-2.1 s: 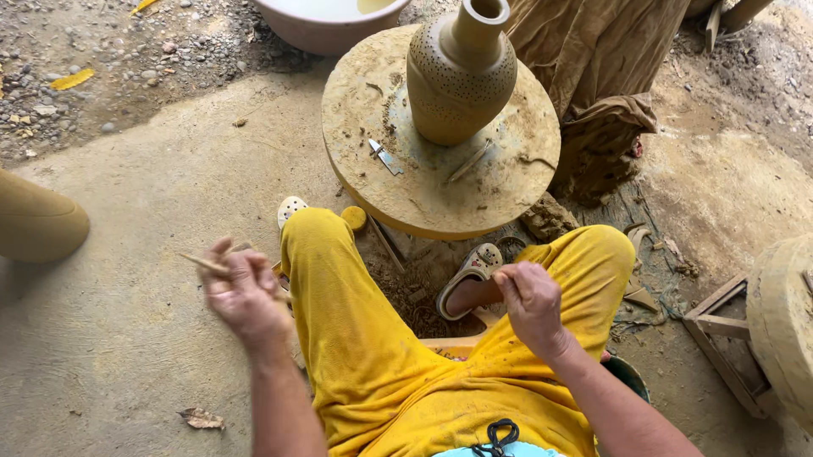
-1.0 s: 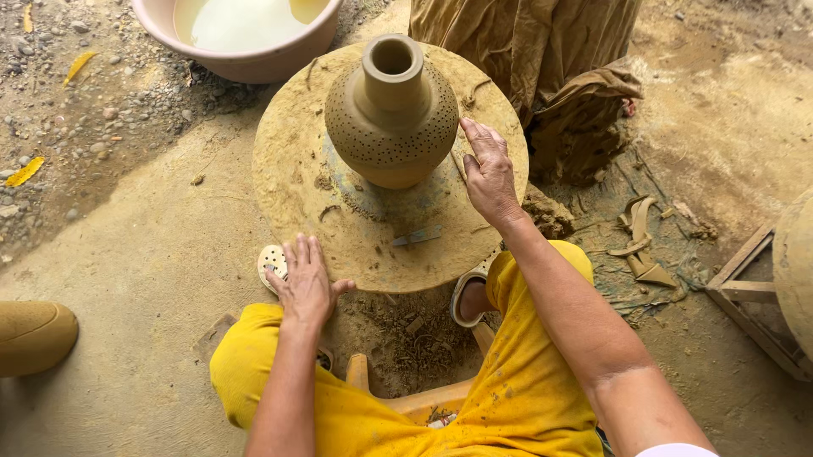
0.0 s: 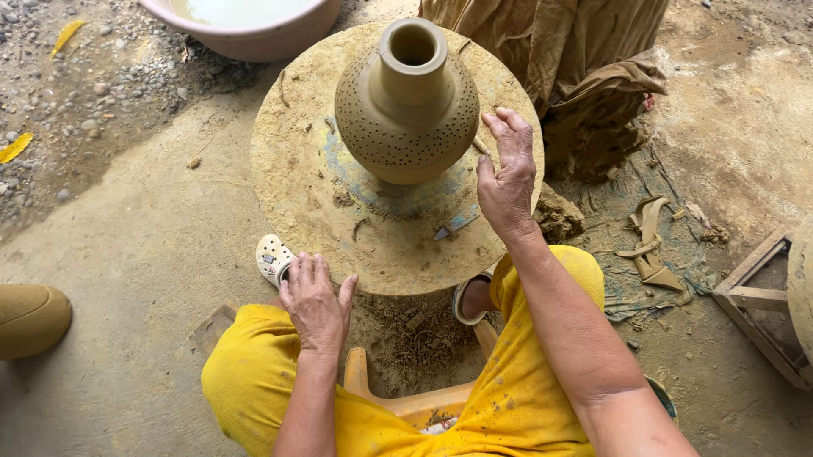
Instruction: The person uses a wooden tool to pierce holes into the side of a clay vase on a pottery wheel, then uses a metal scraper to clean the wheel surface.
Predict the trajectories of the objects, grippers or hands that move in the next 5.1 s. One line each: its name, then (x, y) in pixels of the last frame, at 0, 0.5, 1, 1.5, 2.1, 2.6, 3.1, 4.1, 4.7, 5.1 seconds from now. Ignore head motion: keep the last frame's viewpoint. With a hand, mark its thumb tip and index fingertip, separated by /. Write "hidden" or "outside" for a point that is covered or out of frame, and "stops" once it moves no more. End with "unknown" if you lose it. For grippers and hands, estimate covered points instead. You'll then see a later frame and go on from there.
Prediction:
wooden-handled wire loop tool: (480, 146) (480, 146) (480, 146) (480, 146) (480, 146) (480, 146) (480, 146) (480, 146) (480, 146) (399, 212)
left hand: (355, 277)/(316, 257) (388, 288)/(354, 279) (427, 315)/(408, 292) (422, 313)/(390, 283) (441, 334)/(431, 305) (373, 301)/(349, 280) (362, 295)/(324, 268) (409, 313)/(365, 271) (410, 325)/(394, 287) (391, 274)/(380, 262)
right hand: (484, 158)/(485, 124) (485, 165)/(477, 124) (484, 171)/(473, 128) (469, 184)/(469, 137) (462, 176)/(460, 143) (458, 179)/(462, 134) (452, 184)/(438, 145) (456, 259)/(448, 234) (435, 328)/(431, 325) (428, 234)/(402, 211)

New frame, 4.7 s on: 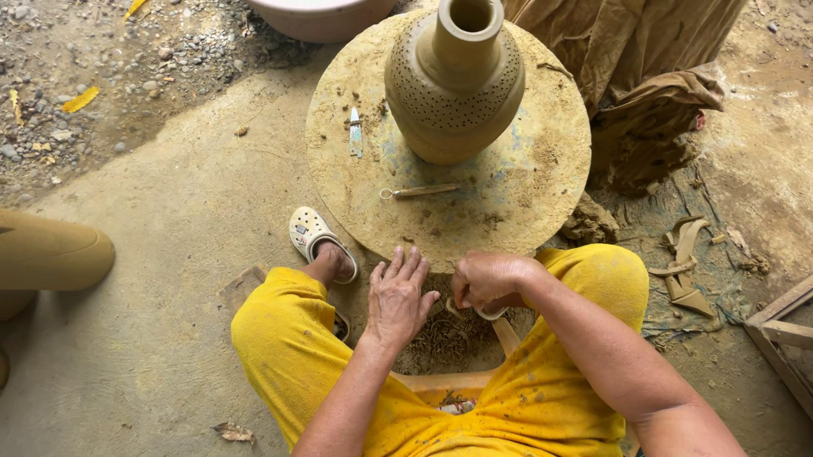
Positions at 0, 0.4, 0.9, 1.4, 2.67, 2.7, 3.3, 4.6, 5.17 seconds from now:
flat metal scraper blade: (354, 132) (354, 132) (367, 129) (362, 98) hidden hidden hidden hidden hidden
wooden-handled wire loop tool: (423, 190) (420, 189) (486, 189) (508, 185) (516, 188) (515, 189) (523, 193) (513, 160) (511, 155)
left hand: (435, 293)/(423, 256) (421, 243)/(411, 232) (369, 158)/(347, 146) (341, 116)/(343, 122) (412, 285)/(421, 264) (419, 300)/(428, 277) (438, 236)/(447, 223) (373, 166)/(369, 169) (428, 253)/(429, 242)
right hand: (460, 298)/(455, 296) (463, 208)/(440, 182) (507, 199)/(496, 195) (532, 198)/(519, 202) (536, 196)/(527, 201) (536, 197)/(526, 202) (542, 195)/(532, 202) (528, 186)/(527, 175) (529, 184)/(530, 172)

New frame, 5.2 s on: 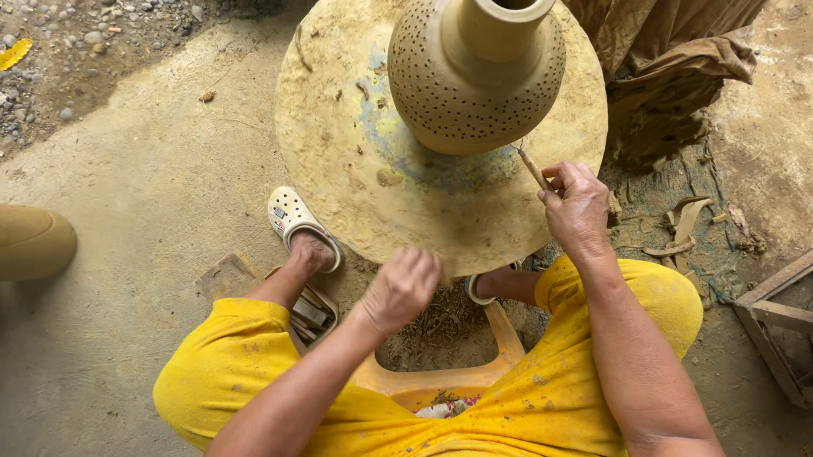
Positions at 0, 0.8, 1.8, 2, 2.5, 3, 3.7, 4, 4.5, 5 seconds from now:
round pottery wheel: (441, 118) (434, 120) (442, 130) (439, 132) (439, 132) (443, 130) (451, 126) (456, 127) (459, 125) (451, 127)
perforated clay vase: (476, 67) (475, 64) (477, 65) (477, 63) (477, 63) (475, 62) (469, 63) (474, 61) (471, 65) (460, 70)
flat metal scraper blade: hidden hidden (372, 245) (426, 316) (322, 132) (374, 210) (450, 325) (456, 323) (466, 321) (450, 308)
wooden-handled wire loop tool: (533, 170) (530, 179) (528, 186) (524, 187) (527, 184) (531, 189) (513, 192) (517, 189) (515, 193) (519, 187)
left hand: (425, 267)/(426, 255) (358, 105)/(354, 108) (356, 248)/(357, 240) (401, 323)/(411, 309) (315, 128)/(307, 134) (426, 306)/(427, 294) (432, 328)/(433, 314) (346, 146)/(344, 146) (445, 318)/(449, 304) (416, 191)/(412, 185)
right hand: (545, 191)/(547, 178) (552, 186)/(542, 183) (555, 200)/(540, 193) (549, 202)/(535, 198) (549, 198)/(536, 191) (541, 201)/(537, 190) (538, 206)/(527, 192) (544, 208)/(529, 195) (544, 206)/(531, 194) (545, 201)/(536, 196)

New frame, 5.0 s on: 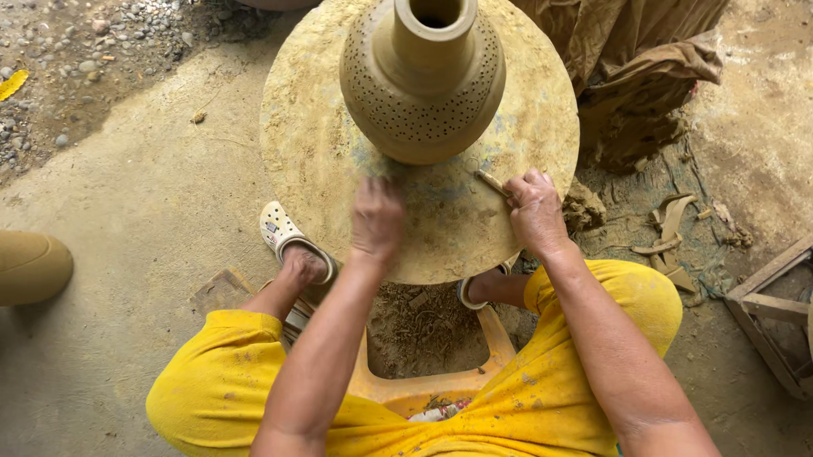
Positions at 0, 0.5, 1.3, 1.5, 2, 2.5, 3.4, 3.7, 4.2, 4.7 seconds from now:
round pottery wheel: (419, 129) (426, 124) (392, 137) (392, 137) (391, 129) (397, 124) (396, 125) (399, 131) stops
perforated clay vase: (422, 76) (426, 71) (413, 77) (413, 77) (402, 73) (394, 85) stops
flat metal scraper blade: (428, 302) (414, 292) (333, 300) (376, 313) (543, 193) (480, 236) (526, 223) (485, 234) (419, 252) (506, 160)
wooden-handled wire loop tool: (493, 184) (482, 208) (370, 300) (364, 292) (373, 295) stops
left hand: (391, 192)/(387, 187) (414, 300)/(419, 294) (333, 309)/(339, 308) (374, 315)/(377, 307) (346, 280)/(326, 253) (298, 220)/(283, 222) (292, 217)/(281, 217) (297, 216)/(283, 215) (299, 217)/(284, 216) (309, 221)/(293, 220)
right hand: (515, 195)/(506, 191) (497, 218)/(488, 207) (371, 345)/(364, 315) (374, 330)/(367, 309) (550, 208)/(552, 198) (498, 242)/(495, 241) (516, 255)/(512, 259) (473, 260)/(464, 257) (435, 248)/(424, 246) (507, 162)/(507, 184)

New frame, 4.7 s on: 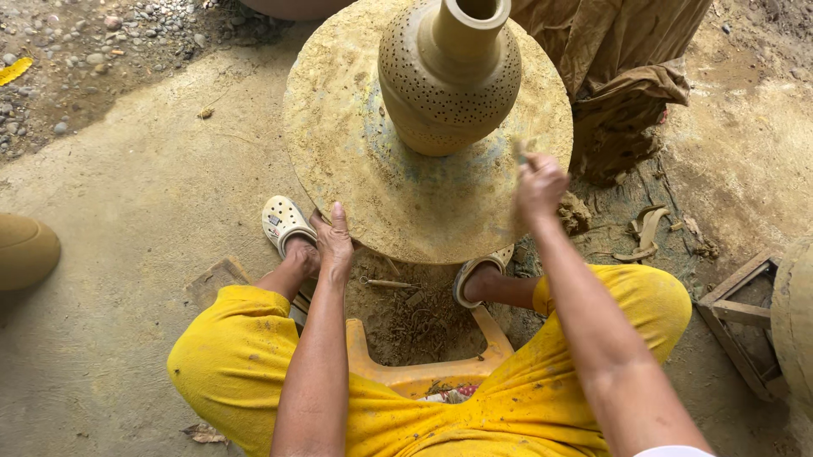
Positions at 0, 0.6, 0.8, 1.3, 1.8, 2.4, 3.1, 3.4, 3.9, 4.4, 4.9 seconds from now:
flat metal scraper blade: (520, 155) (486, 161) (466, 184) (424, 243) (424, 232) (447, 203) (539, 188) (558, 169) (478, 240) (517, 216) (549, 194)
left hand: (339, 202)/(315, 205) (340, 203)/(316, 208) (340, 205)/(315, 210) (346, 209)/(315, 213) (379, 223)/(320, 220) (346, 204)/(302, 209) (354, 206)/(313, 198) (351, 206)/(306, 205) (351, 205)/(309, 200) (362, 218)/(314, 214) (354, 214)/(315, 212)
right hand: (521, 157)/(519, 176) (496, 158)/(492, 170) (491, 180)/(475, 178) (446, 250)/(441, 245) (441, 250)/(437, 246) (471, 204)/(459, 202) (552, 200)/(547, 202) (560, 188)/(560, 184) (498, 245)/(494, 246) (503, 237)/(499, 237) (551, 193)/(549, 204)

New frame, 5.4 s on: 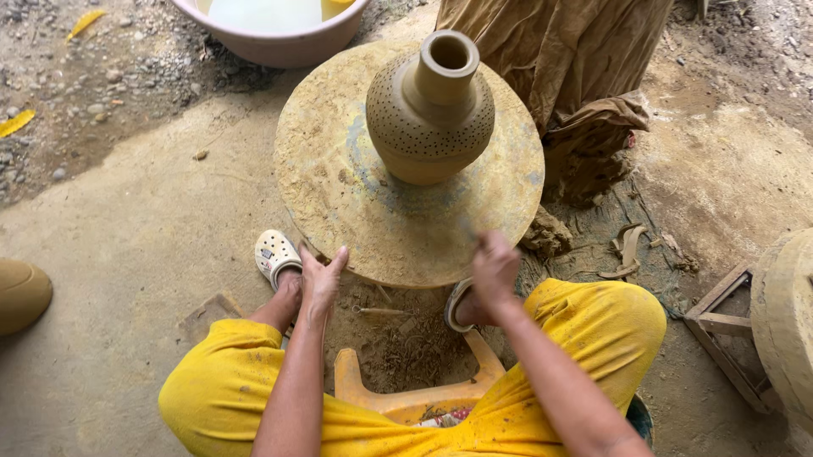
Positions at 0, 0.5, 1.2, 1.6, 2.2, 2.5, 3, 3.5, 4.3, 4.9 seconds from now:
flat metal scraper blade: (471, 230) (479, 236) (491, 246) (490, 232) (455, 259) (492, 243) (508, 188) (453, 203) (510, 226) (439, 274)
left hand: (349, 252)/(299, 246) (358, 256)/(298, 241) (353, 249)/(321, 245) (354, 257)/(317, 249) (349, 252)/(323, 249) (345, 254)/(301, 249) (350, 253)/(302, 235) (363, 258)/(306, 247) (335, 255)/(311, 242) (345, 260)/(304, 243)
right hand: (489, 238)/(477, 236) (477, 223)/(464, 223) (492, 247)/(491, 254) (493, 238)/(486, 240) (464, 267)/(458, 267) (491, 255)/(490, 252) (513, 194)/(511, 188) (454, 221)/(439, 209) (509, 229)/(503, 228) (465, 274)/(450, 269)

